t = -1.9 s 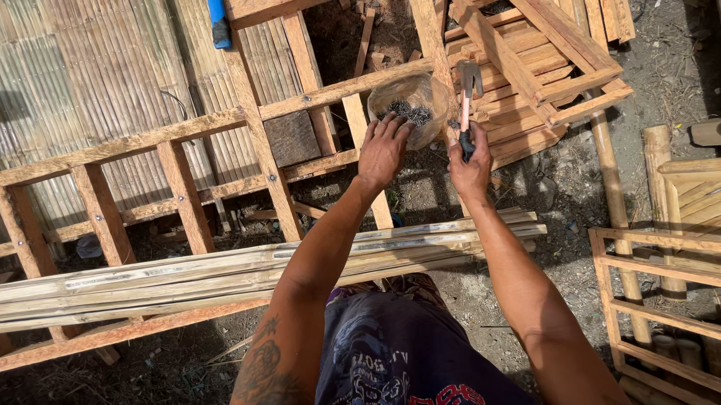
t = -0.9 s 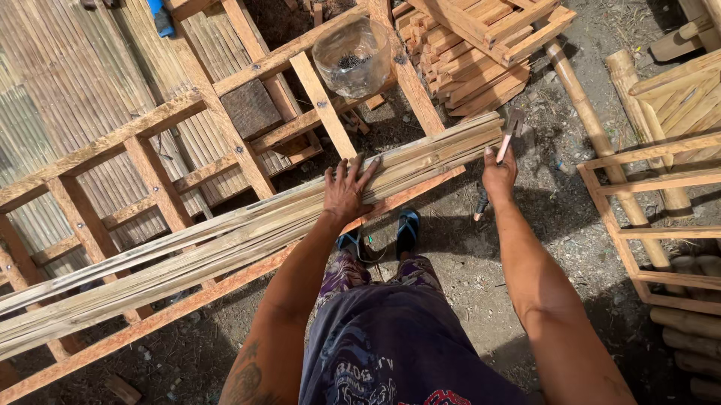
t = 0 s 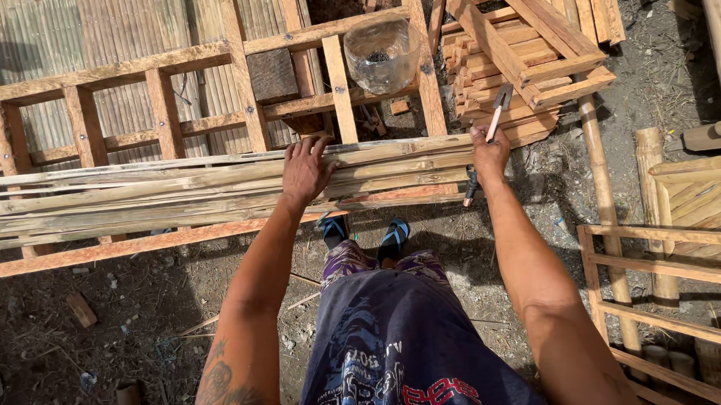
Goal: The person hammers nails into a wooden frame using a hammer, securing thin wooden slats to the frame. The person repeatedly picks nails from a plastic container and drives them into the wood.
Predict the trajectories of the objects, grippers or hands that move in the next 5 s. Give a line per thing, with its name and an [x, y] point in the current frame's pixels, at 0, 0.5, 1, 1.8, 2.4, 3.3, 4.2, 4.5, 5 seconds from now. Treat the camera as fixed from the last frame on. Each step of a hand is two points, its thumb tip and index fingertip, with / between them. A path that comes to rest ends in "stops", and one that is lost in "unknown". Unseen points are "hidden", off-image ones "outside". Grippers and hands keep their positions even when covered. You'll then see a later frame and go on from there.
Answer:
claw hammer: [492, 129] [489, 127] [496, 126] [452, 47] [374, 10] [329, 29] [289, 37] [249, 52] [214, 54]
bundle of bamboo slats: [237, 189] [237, 192] [223, 195] [180, 184] stops
single long bamboo slat: hidden hidden [218, 162] [153, 107] [165, 74] [154, 82] [154, 82] [154, 82] [123, 83]
left hand: [339, 162]/[326, 134] [348, 203]/[335, 163] [329, 209]/[317, 174] [259, 92]/[266, 78] [226, 58]/[231, 35] [342, 94]/[343, 94] [276, 69]/[279, 70] [233, 78]/[237, 78] [156, 76]/[154, 69]
right hand: [472, 131]/[476, 131] [470, 129]/[474, 130] [475, 128]/[480, 129] [435, 46]/[441, 52] [366, 27]/[373, 21] [315, 34]/[319, 35] [276, 41]/[281, 46] [238, 61]/[246, 67] [211, 62]/[218, 54]

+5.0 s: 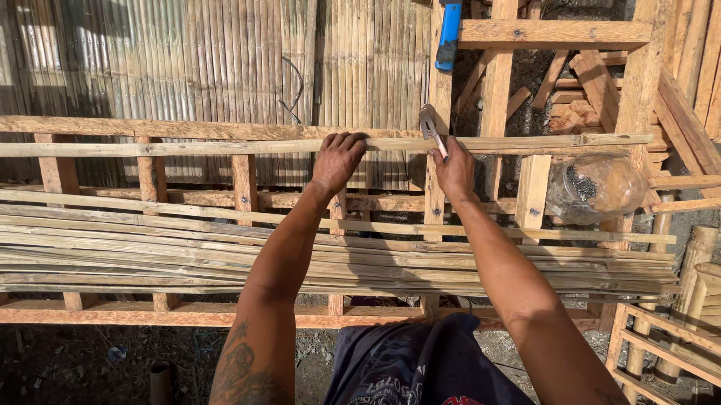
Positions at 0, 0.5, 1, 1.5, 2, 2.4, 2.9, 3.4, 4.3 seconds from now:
claw hammer: [437, 139] [423, 137] [424, 133] [458, 151] [431, 168] [441, 164] [435, 155] [436, 165] [451, 148]
single long bamboo slat: [315, 145] [316, 143] [319, 142] [331, 139] [329, 137] [320, 140] stops
left hand: [363, 152]/[364, 144] [346, 148]/[344, 140] [391, 147]/[389, 141] [389, 147]/[390, 141] [395, 139]/[392, 132] [403, 134]/[400, 130] [403, 139]/[403, 132] [388, 138]/[398, 118] [419, 182]/[422, 154]
right hand: [431, 148]/[441, 141] [418, 146]/[428, 136] [415, 144]/[425, 130] [439, 181]/[449, 167] [429, 192]/[439, 186] [433, 190]/[443, 184] [431, 182]/[438, 174] [433, 177]/[441, 169] [434, 173]/[448, 166]

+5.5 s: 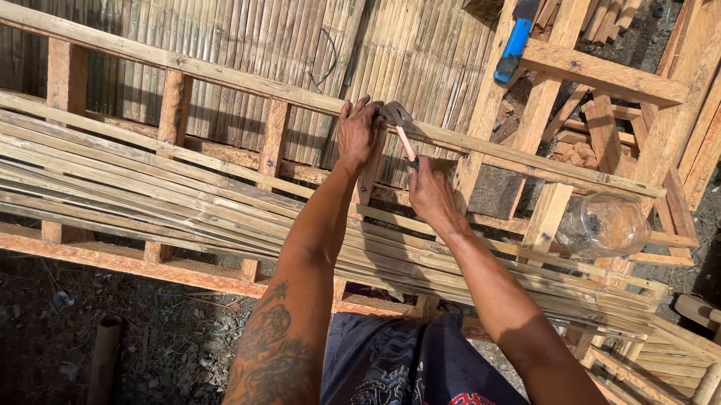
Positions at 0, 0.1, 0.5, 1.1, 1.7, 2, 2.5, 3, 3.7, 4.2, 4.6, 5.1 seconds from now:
claw hammer: [404, 138] [411, 132] [426, 128] [448, 150] [428, 135] [493, 173] [614, 278] [615, 284] [554, 264] [435, 226] [362, 163] [346, 130]
single long bamboo slat: [310, 99] [311, 101] [312, 104] [310, 103] [318, 100] [348, 108] [286, 94] [286, 94] [286, 94] [286, 94] [286, 94] [256, 77]
left hand: [381, 116]/[381, 112] [380, 115]/[381, 110] [372, 123]/[377, 107] [371, 121]/[373, 108] [372, 123]/[374, 100] [411, 133]/[415, 121] [548, 214]/[548, 212] [554, 212]/[549, 204] [502, 260]/[505, 268] [405, 234]/[409, 237] [306, 201]/[309, 198] [296, 87]/[299, 82]
right hand: [412, 170]/[415, 165] [417, 167]/[421, 161] [434, 166]/[436, 163] [432, 172]/[439, 153] [432, 170]/[436, 171] [486, 204]/[489, 203] [593, 302]/[598, 299] [597, 305]/[596, 307] [521, 290]/[522, 275] [415, 259]/[420, 253] [346, 197]/[358, 202] [334, 165]/[343, 170]

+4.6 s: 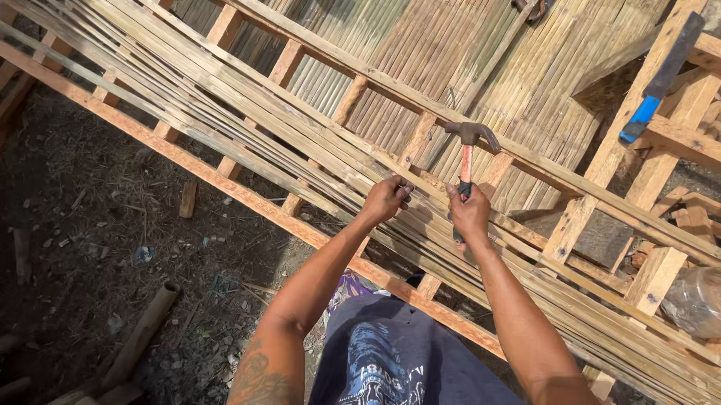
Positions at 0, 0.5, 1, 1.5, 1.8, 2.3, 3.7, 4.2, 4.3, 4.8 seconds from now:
claw hammer: [466, 164] [453, 143] [440, 125] [454, 125] [453, 140] [445, 123] [405, 114] [388, 101] [397, 101] [384, 96]
single long bamboo slat: [400, 90] [389, 93] [392, 91] [392, 95] [393, 99] [390, 94] [358, 76] stops
left hand: [407, 191]/[408, 192] [420, 104]/[423, 102] [427, 108]/[430, 106] [414, 111]/[416, 101] [415, 106]/[415, 101] [397, 130]/[404, 120] [373, 85]/[377, 83] [374, 84]/[378, 81] [371, 97]/[378, 79] [359, 94]/[373, 84]
right hand: [446, 189]/[454, 199] [436, 168]/[442, 174] [431, 157]/[438, 157] [440, 150]/[446, 152] [439, 144]/[445, 141] [433, 153]/[437, 154] [391, 137]/[401, 146] [388, 130]/[394, 131] [391, 127]/[397, 130] [384, 118]/[390, 115]

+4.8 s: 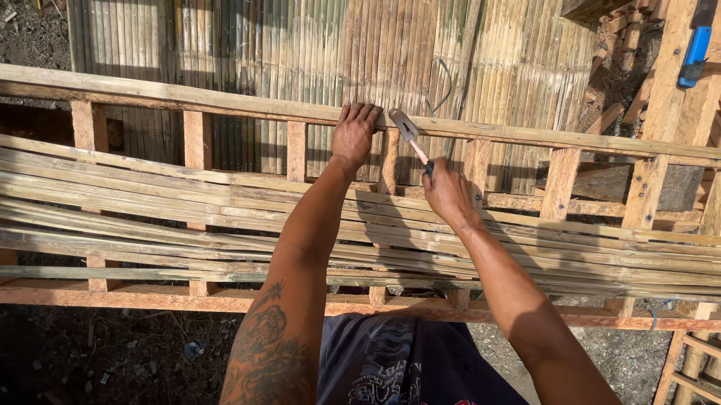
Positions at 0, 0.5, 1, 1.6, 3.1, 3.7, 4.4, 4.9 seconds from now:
claw hammer: [415, 144] [428, 126] [421, 134] [386, 139] [361, 117] [346, 131] [330, 146] [344, 134]
single long bamboo slat: [360, 117] [356, 124] [351, 118] [317, 121] [302, 123] [293, 124] [292, 123] [287, 125]
left hand: [366, 131]/[377, 114] [364, 135]/[377, 110] [396, 177]/[401, 160] [321, 132]/[321, 123] [282, 127]/[291, 105] [282, 130]/[294, 109] [281, 132]/[290, 108] [283, 127]/[282, 98]
right hand: [424, 170]/[427, 163] [427, 166]/[431, 167] [413, 171]/[417, 172] [382, 173]/[393, 175] [357, 157]/[370, 156] [349, 170]/[361, 168] [336, 168]/[348, 159] [347, 169]/[358, 171]

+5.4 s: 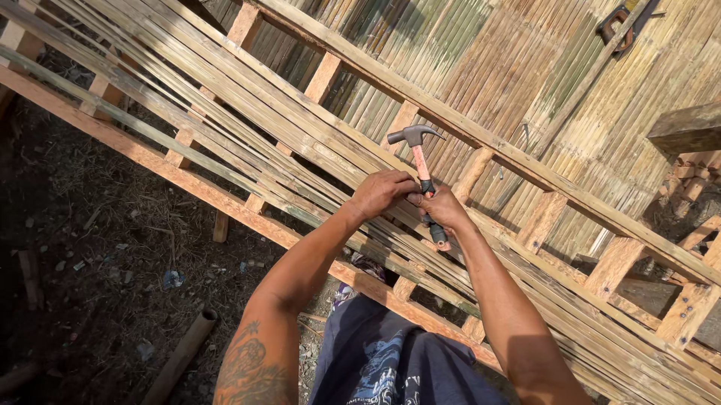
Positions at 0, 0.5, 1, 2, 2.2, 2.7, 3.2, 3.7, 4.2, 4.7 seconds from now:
claw hammer: [422, 169] [412, 115] [405, 105] [450, 101] [394, 109] [415, 95] [429, 110] [540, 283] outside outside
single long bamboo slat: [422, 100] [380, 82] [364, 80] [368, 92] [369, 89] [365, 94] [371, 92] [475, 135] stops
left hand: [405, 197]/[413, 189] [368, 98]/[371, 88] [374, 83]/[373, 79] [350, 90]/[364, 76] [351, 90]/[365, 75] [353, 90]/[364, 74] [349, 87]/[360, 69] [505, 251]/[510, 249] [623, 390]/[629, 390] outside
right hand: [407, 200]/[417, 202] [405, 148]/[413, 147] [398, 131]/[401, 130] [423, 143]/[424, 139] [398, 135]/[406, 139] [405, 126]/[408, 134] [419, 147]/[421, 151] [526, 308]/[522, 313] outside outside

